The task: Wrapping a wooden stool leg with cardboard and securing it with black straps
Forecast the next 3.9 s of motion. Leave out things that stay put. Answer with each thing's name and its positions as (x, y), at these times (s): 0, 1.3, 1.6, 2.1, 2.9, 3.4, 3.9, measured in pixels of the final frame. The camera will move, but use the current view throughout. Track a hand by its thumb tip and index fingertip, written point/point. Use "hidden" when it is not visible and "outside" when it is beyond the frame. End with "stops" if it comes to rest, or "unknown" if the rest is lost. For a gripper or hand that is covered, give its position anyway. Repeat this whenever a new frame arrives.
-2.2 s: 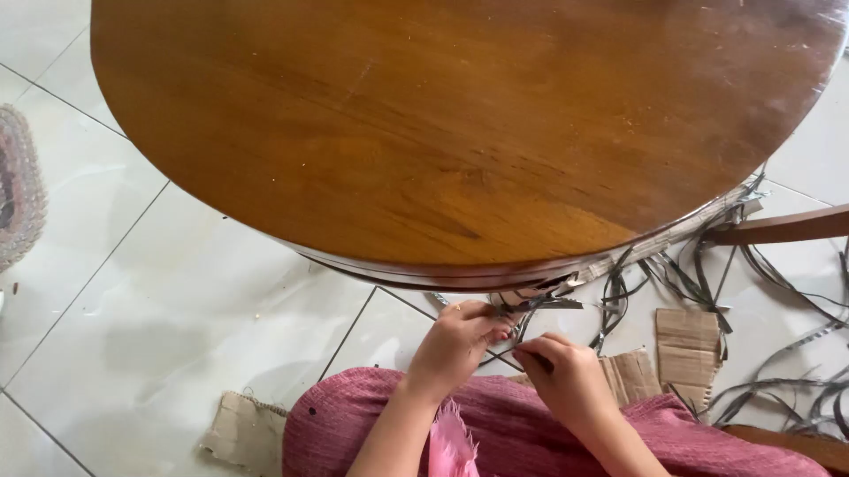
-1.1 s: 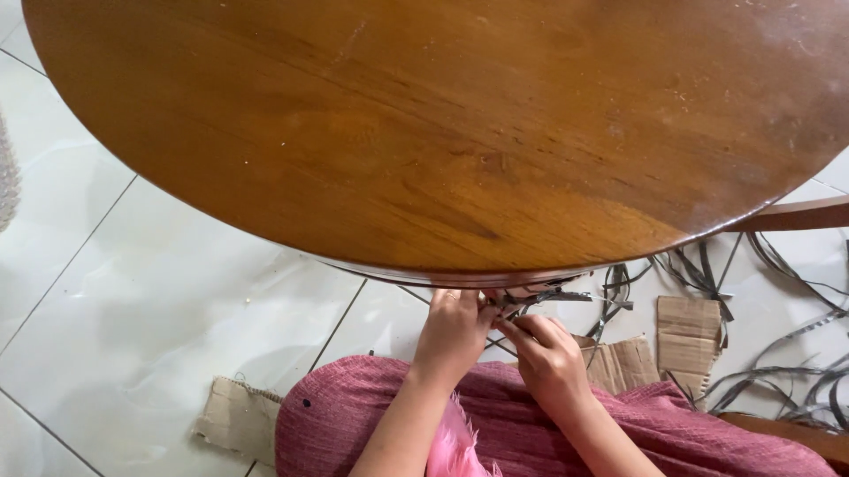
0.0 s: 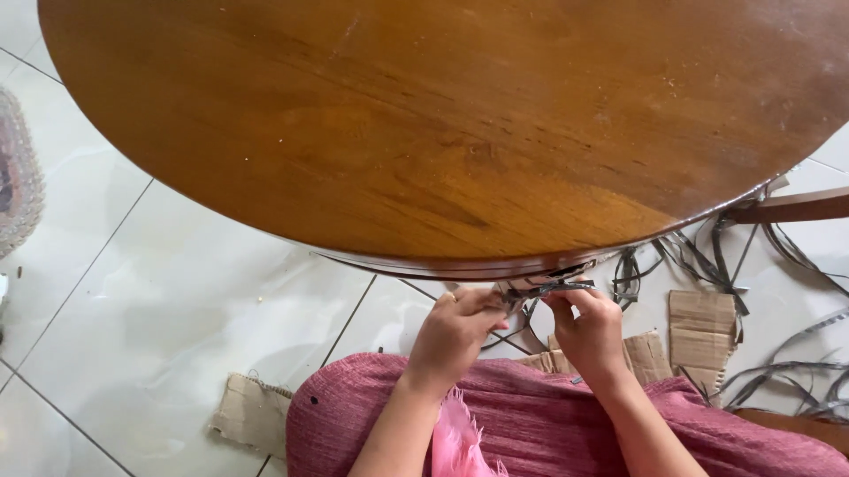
left hand: (507, 318)/(508, 319) (502, 307)/(505, 320) (500, 312)/(515, 321) (511, 317)/(517, 315) (511, 324)/(486, 293) (508, 315)/(465, 286) (506, 318)/(474, 295)
right hand: (550, 293)/(548, 296) (530, 322)/(511, 307) (522, 323)/(517, 309) (523, 323)/(523, 318) (524, 317)/(510, 306) (516, 319)/(513, 311) (517, 323)/(511, 318)

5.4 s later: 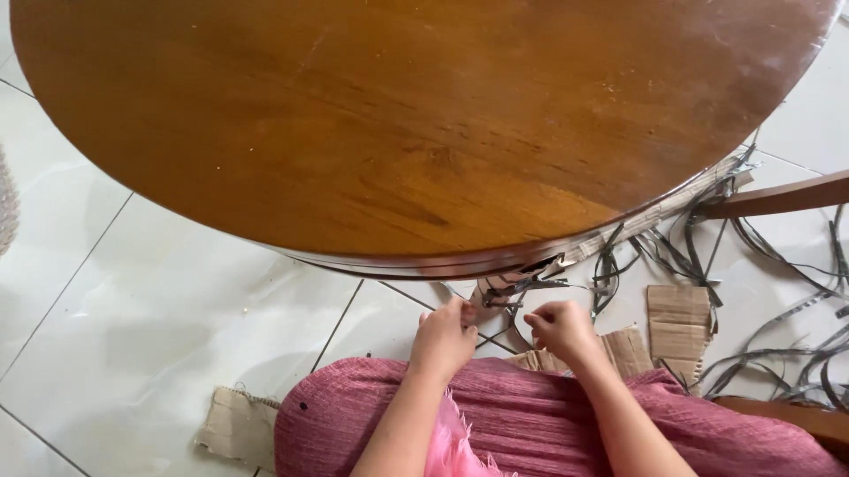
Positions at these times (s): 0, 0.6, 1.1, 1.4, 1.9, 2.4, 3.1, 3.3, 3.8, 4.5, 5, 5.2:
left hand: (476, 334)/(472, 316) (464, 310)/(460, 289) (461, 319)/(475, 295) (468, 316)/(482, 302) (483, 340)/(483, 342) (494, 320)/(509, 321) (513, 314)/(526, 319) (517, 321)/(525, 319) (508, 314)/(513, 314) (493, 289)/(489, 299) (477, 296)/(489, 318) (482, 285)/(489, 306)
right hand: (531, 319)/(528, 321) (533, 288)/(537, 284) (537, 284)/(532, 296) (541, 289)/(536, 297) (532, 322)/(530, 336) (517, 352)/(511, 348) (522, 340)/(526, 343) (520, 331)/(535, 339) (525, 319)/(519, 315) (514, 321)/(507, 321) (523, 318)/(526, 314) (538, 308)/(552, 316)

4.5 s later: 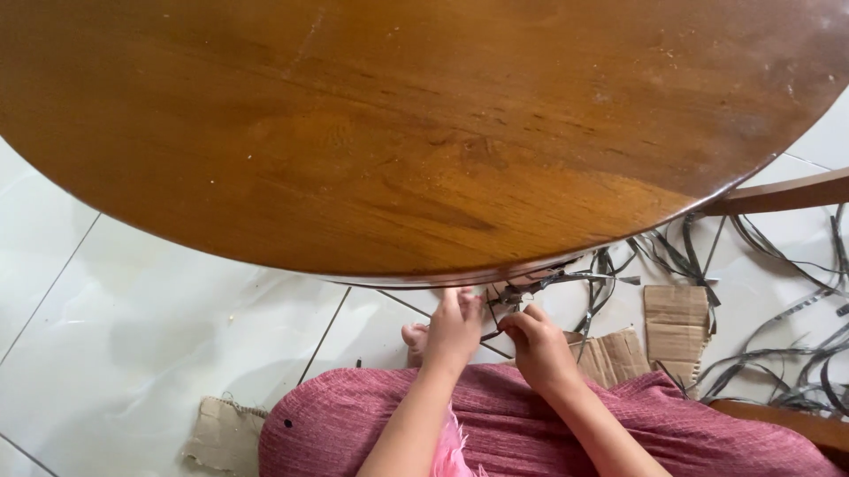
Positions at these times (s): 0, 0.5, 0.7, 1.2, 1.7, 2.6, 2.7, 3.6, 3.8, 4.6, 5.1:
black plastic strap: (497, 314) (499, 305) (504, 300) stops
left hand: (485, 295)/(481, 304) (468, 301)/(481, 324) (473, 289)/(481, 311) (510, 325)/(496, 331) (519, 343)/(519, 313) (505, 313)/(505, 313) (505, 310)/(503, 308) (489, 327)/(480, 309) (495, 323)/(478, 308) (508, 311)/(473, 302) (502, 298)/(463, 296)
right hand: (507, 326)/(500, 326) (517, 322)/(520, 318) (531, 312)/(546, 319) (535, 310)/(556, 317) (532, 333)/(549, 330) (526, 315)/(518, 302) (526, 317)/(516, 307) (506, 313)/(506, 312) (503, 311)/(500, 311) (514, 322)/(505, 312) (524, 315)/(535, 296)

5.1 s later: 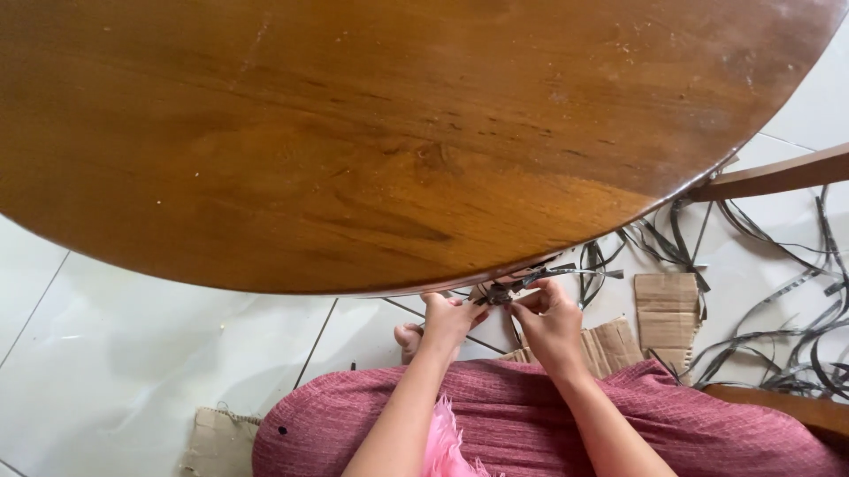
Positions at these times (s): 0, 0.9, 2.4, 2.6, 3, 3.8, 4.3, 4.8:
round wooden chair: (398, 122) (398, 122) (383, 59) (386, 43) outside (319, 5) (323, 63) (196, 139)
black plastic strap: (497, 297) (499, 297) (493, 286) (487, 288) (399, 302) (298, 323) (313, 348) hidden
left hand: (491, 293)/(453, 293) (496, 305)/(496, 308) (517, 286)/(499, 263) (506, 281)/(494, 267) (442, 293)/(412, 290) (334, 325)/(320, 307) (333, 341)/(326, 335) (520, 285)/(466, 214)
right hand: (514, 309)/(524, 289) (510, 309)/(512, 302) (505, 300)/(504, 273) (506, 300)/(492, 272) (445, 314)/(443, 310) unknown

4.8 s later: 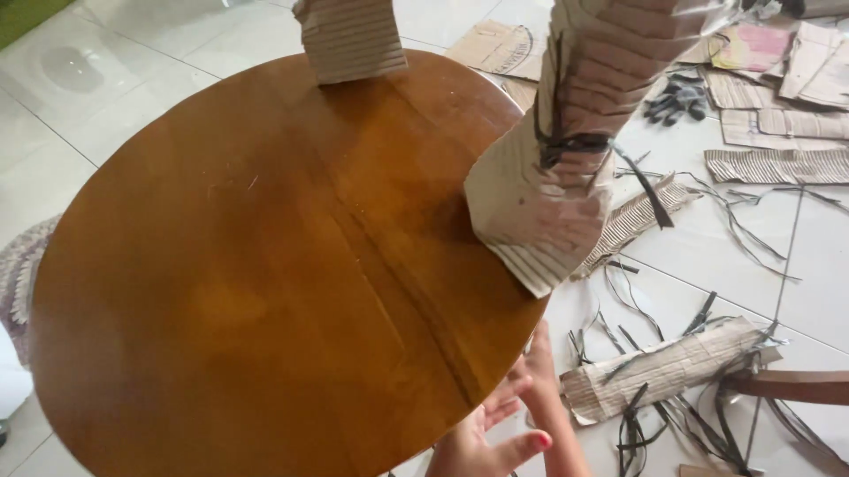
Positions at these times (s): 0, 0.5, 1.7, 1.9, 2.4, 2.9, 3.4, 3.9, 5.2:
round wooden chair: (312, 272) (307, 267) (297, 300) (287, 290) (343, 235) (376, 246) stops
long corrugated cardboard strip: (663, 368) (663, 368) (663, 368) (663, 368) (663, 368) (663, 368) (663, 368) (663, 368) (620, 375)
black plastic strap: hidden hidden hidden hidden hidden hidden (620, 395) (628, 411) (579, 403)
left hand: (544, 439)/(502, 358) (431, 438)/(453, 410) outside/(223, 452) outside/(229, 419) (251, 333)/(274, 306) (360, 382)/(371, 360) outside/(498, 470) outside/(499, 465) (500, 468)/(490, 463)
right hand: (510, 349)/(520, 324) (501, 356)/(504, 339) (540, 329)/(556, 307) (504, 305)/(533, 252) unknown

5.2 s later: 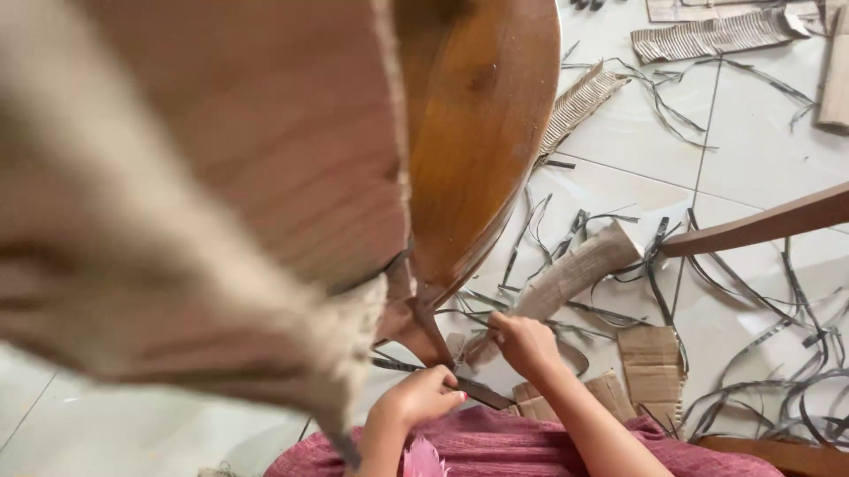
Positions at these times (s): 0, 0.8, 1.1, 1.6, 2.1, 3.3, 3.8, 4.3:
long corrugated cardboard strip: (557, 285) (522, 428) (473, 429) (481, 413) (536, 382) (402, 384) (370, 416) (396, 412)
black plastic strap: (531, 322) (599, 284) (590, 373) (593, 357) (664, 335) (500, 360) (494, 332) (493, 283)
left hand: (463, 396)/(455, 394) (456, 422)/(440, 391) (465, 425)/(445, 393) (489, 383)/(460, 363) (499, 377)/(467, 354) (423, 366)/(429, 360) (405, 365)/(414, 349) (434, 352)/(417, 317)
right hand: (500, 333)/(495, 327) (553, 376)/(544, 358) (502, 382)/(503, 375) (519, 373)/(511, 361) (581, 364)/(576, 353) (448, 348)/(450, 333) (450, 324)/(458, 302) (497, 238)/(507, 250)

